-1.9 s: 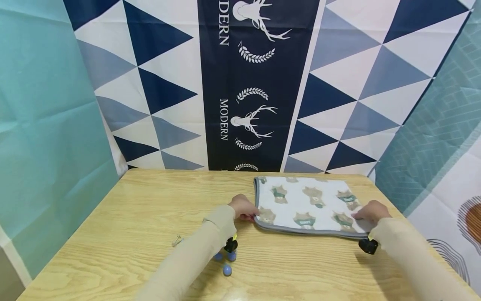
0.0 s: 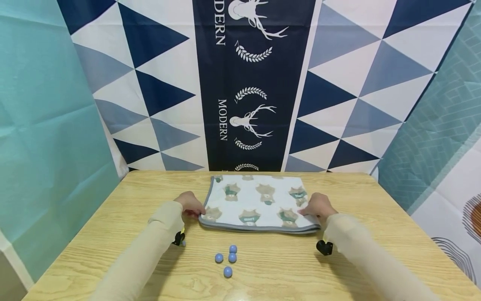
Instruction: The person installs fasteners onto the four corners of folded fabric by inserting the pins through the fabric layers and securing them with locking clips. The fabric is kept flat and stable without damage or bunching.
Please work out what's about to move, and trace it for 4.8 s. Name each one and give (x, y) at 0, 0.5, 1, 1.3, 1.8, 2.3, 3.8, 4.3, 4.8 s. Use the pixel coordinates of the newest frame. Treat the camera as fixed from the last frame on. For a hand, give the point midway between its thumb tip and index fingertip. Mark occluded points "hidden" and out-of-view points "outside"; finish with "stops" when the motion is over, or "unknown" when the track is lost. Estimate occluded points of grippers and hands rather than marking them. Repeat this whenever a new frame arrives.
folded white bear-print fabric with gray trim: (258, 202) (248, 201) (245, 201) (245, 202) (243, 202) (243, 202) (248, 202) stops
small pale blue fastener pin: (184, 243) (184, 243) (184, 243) (184, 243) (184, 243) hidden (194, 208) (197, 203) hidden
left hand: (209, 213) (199, 214) (196, 215) (196, 214) (190, 232) (193, 244) (204, 208) (205, 201) (210, 198)
right hand: (313, 211) (302, 209) (299, 209) (298, 209) (257, 203) (217, 221) (216, 197) stops

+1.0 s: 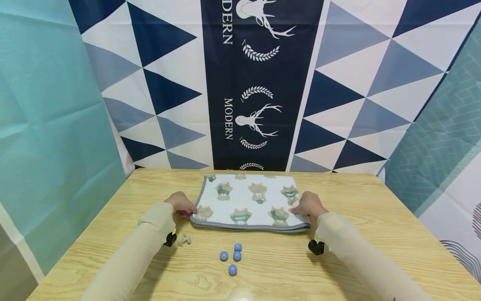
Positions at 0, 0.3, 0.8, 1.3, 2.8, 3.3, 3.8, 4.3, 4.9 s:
small pale blue fastener pin: (189, 241) (189, 241) (189, 241) hidden (200, 206) (202, 202) hidden hidden hidden
left hand: (201, 213) (201, 212) (196, 230) (198, 242) (210, 207) (210, 199) (215, 196) (215, 201) (214, 204)
right hand: (304, 209) (304, 209) (263, 203) (222, 220) (221, 196) (219, 195) (218, 198) (220, 203) (225, 251)

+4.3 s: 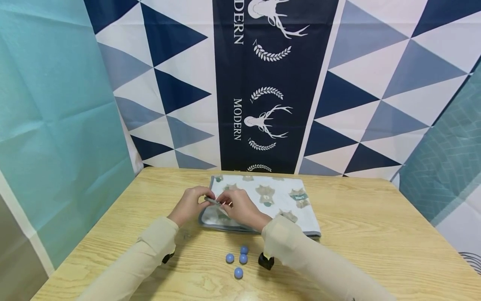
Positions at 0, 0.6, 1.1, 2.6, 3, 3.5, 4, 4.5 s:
round blue fastener cap: (230, 258) (229, 258) (228, 258) (225, 191) (225, 192) (224, 192) stops
right hand: (227, 204) (231, 254) (232, 259) (232, 189) (232, 190) (231, 191) stops

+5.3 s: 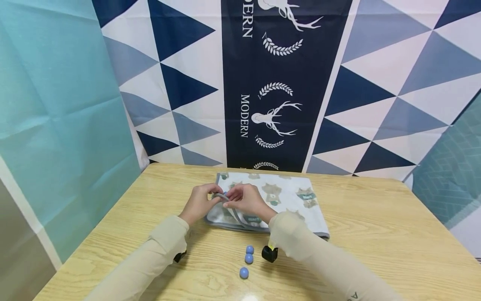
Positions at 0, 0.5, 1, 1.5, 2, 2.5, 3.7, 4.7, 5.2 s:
small pale blue fastener pin: hidden (233, 186) (260, 170) (269, 178) stops
small pale blue fastener pin: hidden hidden hidden hidden hidden (197, 228) (209, 211) (223, 201) hidden
left hand: (231, 197) (224, 196) (206, 234) (199, 235) (202, 237) (208, 234) (219, 214) (231, 200) (230, 192)
right hand: (233, 201) (247, 186) (273, 170) (282, 177) (284, 173) (235, 205) (234, 198) stops

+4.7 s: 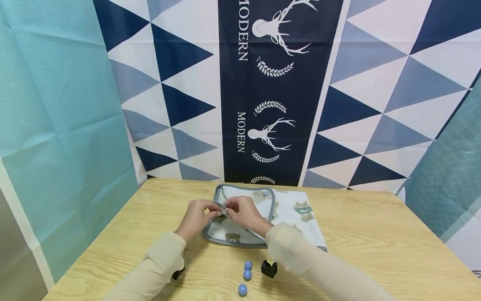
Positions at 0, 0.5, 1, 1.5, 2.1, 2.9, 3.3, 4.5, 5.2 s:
round blue fastener cap: (248, 265) (248, 265) (248, 265) (248, 265) (244, 259) (233, 209) (232, 203) stops
right hand: (231, 209) (232, 210) (236, 216) (248, 250) (249, 260) (240, 210) (241, 202) stops

